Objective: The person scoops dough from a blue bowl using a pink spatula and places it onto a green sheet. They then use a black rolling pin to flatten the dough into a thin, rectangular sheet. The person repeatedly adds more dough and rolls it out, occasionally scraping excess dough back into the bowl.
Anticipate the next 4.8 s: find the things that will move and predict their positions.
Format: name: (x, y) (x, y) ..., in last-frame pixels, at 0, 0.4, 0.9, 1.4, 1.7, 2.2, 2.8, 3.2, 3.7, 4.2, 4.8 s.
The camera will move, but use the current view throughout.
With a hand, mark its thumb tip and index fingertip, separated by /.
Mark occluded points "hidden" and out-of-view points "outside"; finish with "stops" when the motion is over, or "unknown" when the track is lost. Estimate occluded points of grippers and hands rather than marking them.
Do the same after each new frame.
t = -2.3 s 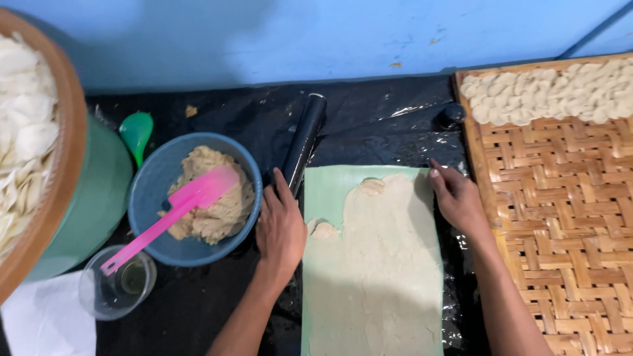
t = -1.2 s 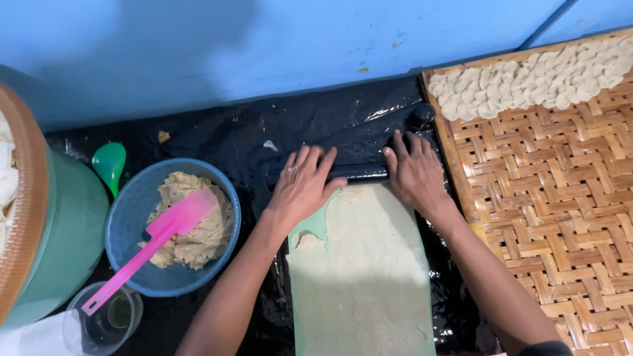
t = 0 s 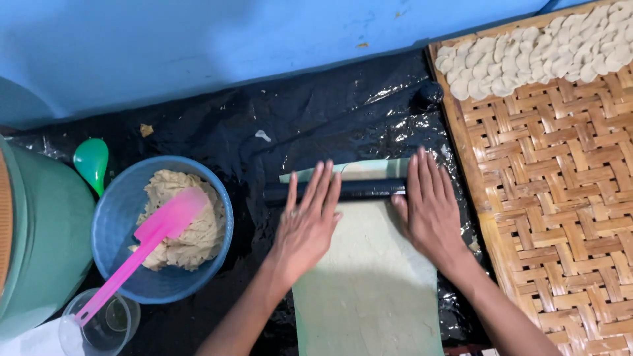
black rolling pin: (352, 190) (355, 212) (357, 180) (356, 186) (356, 189) (361, 192) (357, 179) (360, 182) (356, 154) (344, 143) (330, 190)
left hand: (341, 212)/(333, 170) (319, 235)/(335, 205) (351, 165)/(333, 131) (355, 175)/(332, 139) (350, 165)/(325, 129) (346, 203)/(333, 171) (355, 167)/(331, 134) (347, 194)/(337, 159) (352, 143)/(330, 111) (323, 153)/(311, 135) (286, 203)/(290, 173)
right hand: (395, 194)/(418, 156) (404, 231)/(410, 199) (395, 159)/(408, 126) (392, 166)/(406, 133) (393, 157)/(406, 124) (389, 198)/(402, 164) (383, 160)/(398, 128) (386, 187)/(398, 152) (380, 127)/(397, 118) (390, 125)/(405, 116) (367, 206)/(373, 169)

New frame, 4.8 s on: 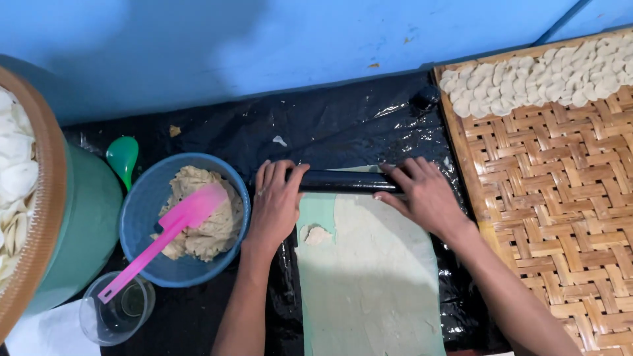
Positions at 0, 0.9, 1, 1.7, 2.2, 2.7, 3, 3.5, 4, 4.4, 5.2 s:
black rolling pin: (342, 182) (339, 202) (337, 204) (337, 176) (311, 136) (340, 152) (361, 183) (353, 217) (349, 193) (354, 206) (377, 234)
green sheet with flattened dough: (368, 264) (368, 264) (368, 264) (368, 264) (368, 264) (392, 252) (404, 240) stops
left hand: (301, 193)/(306, 164) (294, 230)/(311, 197) (299, 236)/(312, 206) (314, 172)/(300, 144) (315, 188)/(289, 161) (325, 198)/(310, 187) (332, 217)/(313, 192) (343, 235)/(334, 197) (336, 169)/(310, 138) (334, 223)/(332, 194) (337, 259)/(339, 228)
right hand: (377, 198)/(384, 165) (387, 225)/(372, 194) (384, 234)/(370, 204) (365, 162)/(378, 132) (442, 136)/(439, 142) (448, 159)/(440, 172) (450, 168)/(469, 145) (389, 224)/(390, 192) (381, 162)/(399, 127) (387, 178)/(411, 141) (418, 253)/(429, 217)

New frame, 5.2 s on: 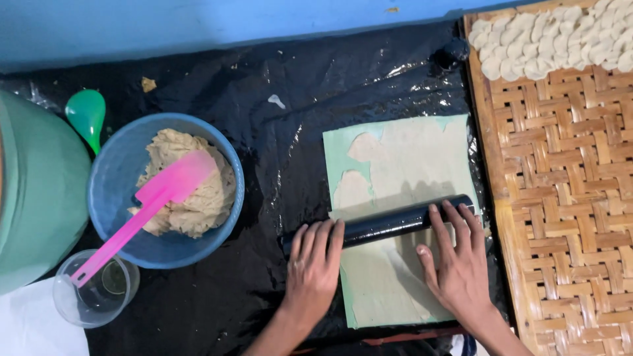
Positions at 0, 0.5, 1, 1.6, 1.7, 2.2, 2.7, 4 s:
black rolling pin: (378, 226) (378, 216) (376, 211) (376, 187) (378, 180) (375, 207) (379, 164) (383, 186)
left hand: (333, 252)/(336, 220) (350, 230)/(336, 193) (355, 228)/(339, 189) (352, 178)/(328, 144) (351, 154)/(327, 122) (327, 233)/(334, 203) (354, 132)/(332, 97) (365, 183)/(337, 145)
right hand: (420, 246)/(436, 208) (394, 221)/(405, 183) (389, 214)/(410, 172) (400, 185)/(419, 144) (401, 164)/(420, 123) (400, 231)/(418, 190) (394, 143)/(413, 104) (402, 164)/(416, 123)

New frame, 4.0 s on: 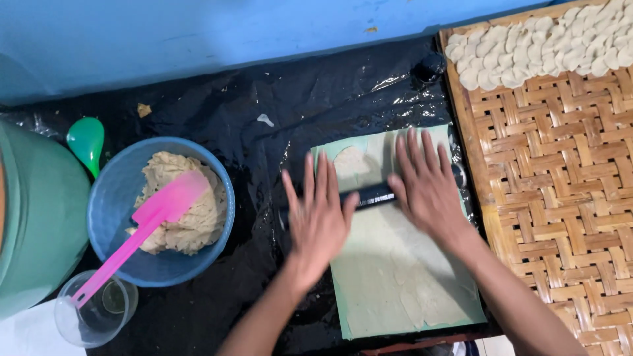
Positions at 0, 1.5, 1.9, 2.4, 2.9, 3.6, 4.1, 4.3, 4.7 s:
black rolling pin: (373, 198) (373, 186) (369, 213) (367, 160) (371, 175) (364, 211) (363, 211) (366, 214) (365, 199)
left hand: (355, 196)/(327, 161) (361, 171)/(333, 134) (358, 236)/(338, 199) (345, 127)/(318, 96) (347, 168)/(322, 135) (351, 232)/(336, 196) (352, 233)/(332, 190) (356, 240)/(336, 198) (358, 215)/(336, 174)
right hand: (390, 176)/(400, 136) (388, 168)/(404, 129) (388, 229)/(406, 186) (386, 113)/(413, 78) (391, 161)/(417, 124) (389, 224)/(405, 183) (382, 219)/(399, 177) (388, 228)/(403, 188) (385, 211)/(401, 168)

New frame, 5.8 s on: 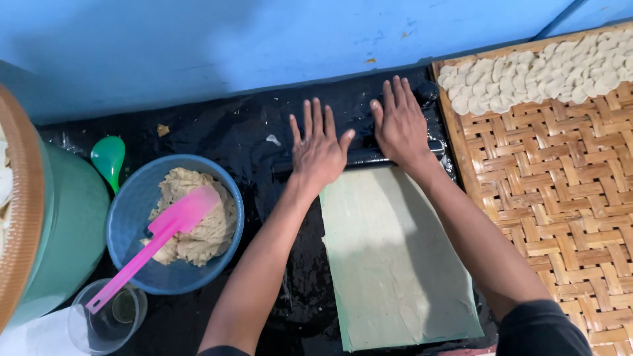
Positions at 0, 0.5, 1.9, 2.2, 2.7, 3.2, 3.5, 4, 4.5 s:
black rolling pin: (360, 159) (361, 138) (285, 178) stops
pink spatula: (159, 241) (159, 241) (159, 241) (151, 249) (169, 237) (191, 243) (192, 246) (168, 255) (191, 249)
left hand: (350, 135)/(326, 111) (330, 169)/(322, 138) (188, 235)/(158, 214) (152, 242)/(150, 230) (181, 216)/(188, 223) (201, 218)/(201, 229) (200, 225)/(201, 228) (172, 229)/(174, 237) (205, 233)/(202, 237)
right hand: (374, 104)/(388, 82) (465, 76)/(442, 66) (294, 195)/(292, 176) (234, 206)/(239, 182) (235, 205)/(239, 173) (235, 206)/(241, 173) (238, 207)/(242, 173) (258, 201)/(251, 179) (244, 213)/(243, 177)

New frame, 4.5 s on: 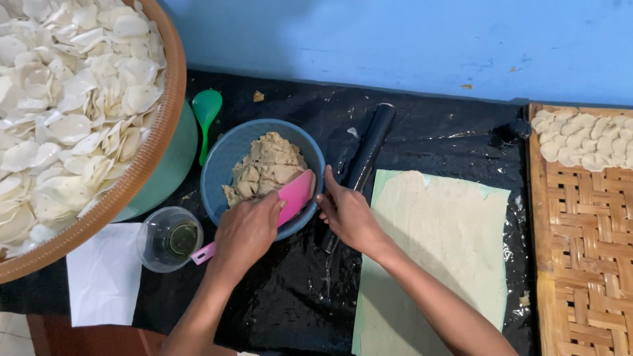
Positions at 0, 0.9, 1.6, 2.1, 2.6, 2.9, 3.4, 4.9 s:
pink spatula: (259, 215) (360, 221) (386, 226) (385, 222) (288, 217) (248, 214) (258, 207) (350, 233)
left hand: (281, 204)/(274, 207) (364, 232)/(365, 207) (390, 239)/(403, 204) (384, 235)/(398, 199) (289, 222)/(288, 201) (269, 196)/(262, 207) (287, 189)/(276, 200) (355, 244)/(350, 219)
right hand: (319, 197)/(327, 164) (512, 202)/(516, 187) (522, 208)/(521, 197) (517, 209)/(516, 199) (511, 211)/(539, 193) (370, 219)/(373, 192) (315, 204)/(324, 174) (467, 242)/(457, 225)

